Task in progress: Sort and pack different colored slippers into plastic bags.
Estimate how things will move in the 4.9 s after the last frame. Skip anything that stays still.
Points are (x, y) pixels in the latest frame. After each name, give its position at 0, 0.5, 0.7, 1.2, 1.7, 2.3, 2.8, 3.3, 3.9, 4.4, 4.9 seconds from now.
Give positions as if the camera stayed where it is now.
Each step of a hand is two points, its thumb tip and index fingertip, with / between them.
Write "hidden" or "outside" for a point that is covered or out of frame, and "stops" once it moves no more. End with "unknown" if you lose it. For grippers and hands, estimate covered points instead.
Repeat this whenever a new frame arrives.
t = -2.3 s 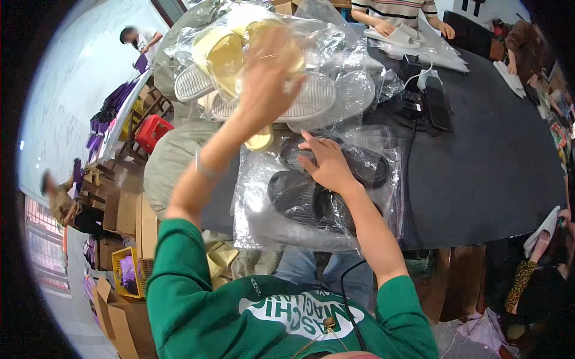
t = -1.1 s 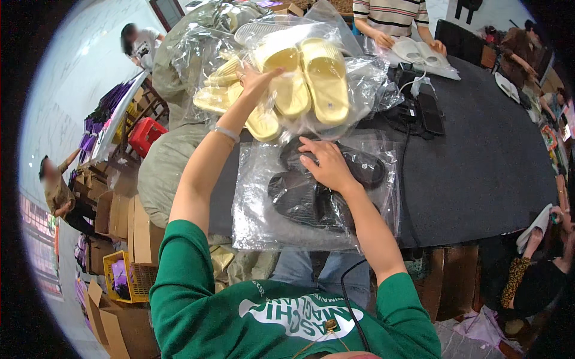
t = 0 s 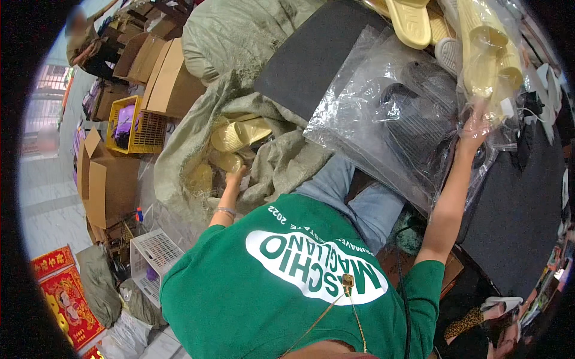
bagged pair of yellow slippers with white label: (490, 54) (495, 58) (500, 56) (499, 58) (499, 60) (501, 60) (498, 59) (498, 55) (496, 62) (505, 69) (512, 86)
bagged pair of yellow slippers: (237, 142) (248, 132) (249, 132) (241, 135) (243, 136) (245, 136) (242, 134) (239, 133) (217, 131) outside outside
left hand: (245, 167)/(233, 167) (231, 130)/(241, 130) (229, 124)/(244, 130) (230, 141)/(248, 141) unknown
right hand: (480, 101)/(475, 98) (477, 104)/(469, 103) (477, 102)/(468, 104) (473, 99)/(464, 102) (471, 99)/(464, 103) (471, 100)/(462, 102) (472, 100)/(463, 103) (472, 100)/(463, 102) (469, 100)/(462, 103) (469, 94)/(460, 96) (470, 99)/(461, 99)

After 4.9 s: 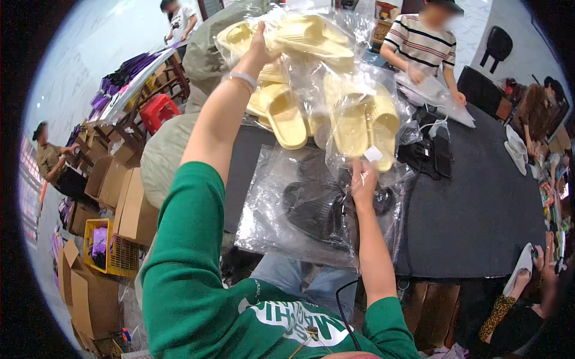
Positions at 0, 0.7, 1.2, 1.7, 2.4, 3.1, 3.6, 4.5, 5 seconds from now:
bagged pair of yellow slippers with white label: (361, 118) (338, 124) (334, 115) (336, 109) (334, 108) (338, 110) (345, 115) (343, 110) (345, 118)
bagged pair of yellow slippers: (287, 40) hidden hidden (220, 45) (220, 45) (220, 45) (220, 45) hidden hidden
pair of black slippers: (228, 270) (228, 270) (228, 270) (232, 273) (236, 273) (202, 277) (122, 145) (457, 154) (457, 154)
left hand: (233, 21)/(233, 32) (213, 263)/(219, 269) (243, 275)/(244, 261) (243, 286)/(240, 272) (247, 289)/(244, 278) (182, 304)/(184, 292) (154, 210)/(132, 185) (251, 291)/(254, 294) (221, 309)/(215, 313)
right hand: (338, 157)/(334, 161) (345, 153)/(340, 157) (343, 153)/(338, 159) (345, 157)/(339, 164) (346, 158)/(344, 163) (342, 156)/(337, 161) (338, 156)/(333, 162) (353, 154)/(352, 151) (358, 158)/(355, 153)

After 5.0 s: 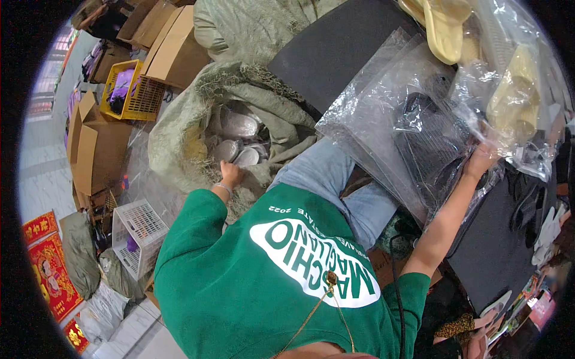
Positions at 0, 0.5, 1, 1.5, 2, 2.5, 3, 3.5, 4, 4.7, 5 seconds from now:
bagged pair of yellow slippers with white label: (514, 101) (514, 102) (521, 102) (513, 107) (522, 105) (547, 154) stops
bagged pair of light gray slippers: (236, 154) (236, 154) (240, 160) (245, 165) (208, 99) (529, 101) (475, 118) stops
left hand: (239, 170)/(231, 171) (218, 215)/(219, 213) (230, 187)/(230, 165) (227, 183)/(231, 172) (184, 125)/(183, 118) unknown
right hand: (487, 132)/(485, 124) (486, 129)/(496, 125) (480, 131)/(489, 125) (478, 130)/(482, 126) (480, 128)/(483, 126) (499, 179)/(499, 166) (461, 275)/(465, 263) (360, 209)/(358, 206) (310, 165)/(309, 162) (265, 124)/(267, 126) (233, 144)/(236, 146)

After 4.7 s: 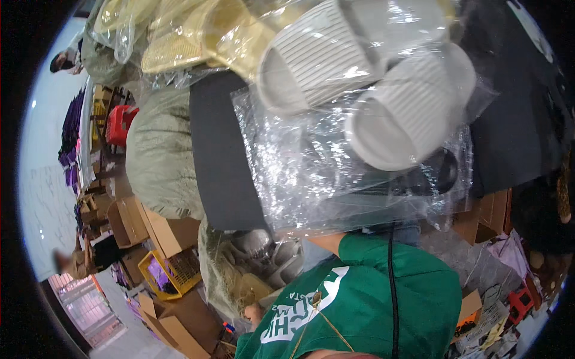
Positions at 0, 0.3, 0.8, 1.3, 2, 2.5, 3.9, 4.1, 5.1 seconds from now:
open green woven sack of slippers: (252, 267) (251, 265) (241, 270) (240, 263) (243, 265) (241, 264) (240, 309) (237, 328) (90, 262)
left hand: (258, 300)/(250, 306) (251, 296)/(251, 299) (252, 301)/(251, 295) (257, 310)/(256, 311) (254, 302)/(251, 306) (250, 307)/(251, 308) outside/(266, 352) outside unknown
right hand: (265, 229)/(269, 225) (261, 259)/(265, 257) (257, 218)/(262, 218) (261, 202)/(267, 203) (262, 242)/(269, 243) (257, 217)/(265, 219) (223, 292)/(233, 292) (219, 316)/(230, 314) (45, 248)/(44, 251)

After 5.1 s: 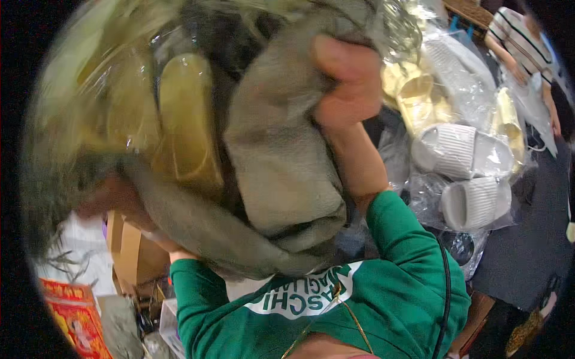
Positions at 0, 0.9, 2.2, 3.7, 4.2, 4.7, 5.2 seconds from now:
open green woven sack of slippers: (216, 135) (270, 103) (238, 86) (267, 107) stops
left hand: (88, 175)/(74, 169) (164, 64)/(127, 62) (238, 181)/(231, 173) (379, 216)/(374, 197) (388, 196)/(384, 180) (382, 202)/(390, 186) (384, 201)/(394, 187)
right hand: (298, 82)/(275, 77) (349, 49)/(401, 52) (303, 107)/(305, 98) (403, 277)/(414, 265) (422, 265)/(428, 259) (511, 286)/(514, 276) (475, 178)/(485, 165)

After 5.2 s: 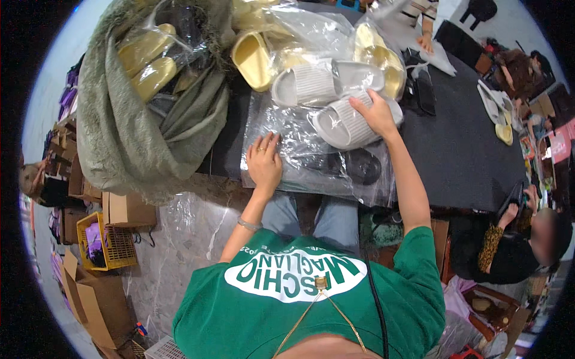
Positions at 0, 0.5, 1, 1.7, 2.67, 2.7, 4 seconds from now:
bagged pair of light gray slippers: (340, 101) (358, 15) (355, 37) stops
empty clear plastic bag: hidden (302, 88) (302, 88) (344, 131) (328, 141) (330, 141) (330, 151)
left hand: (273, 152)/(276, 135) (275, 151)/(277, 135) (274, 154)/(275, 137) (254, 142)/(248, 119) (249, 140)/(245, 131) (250, 141)/(247, 133) (250, 150)/(252, 146)
right hand: (353, 101)/(365, 91) outside (305, 107)/(308, 73) (458, 144)/(459, 134) (402, 175)/(399, 146) (404, 180)/(397, 149) (398, 118)/(383, 125)

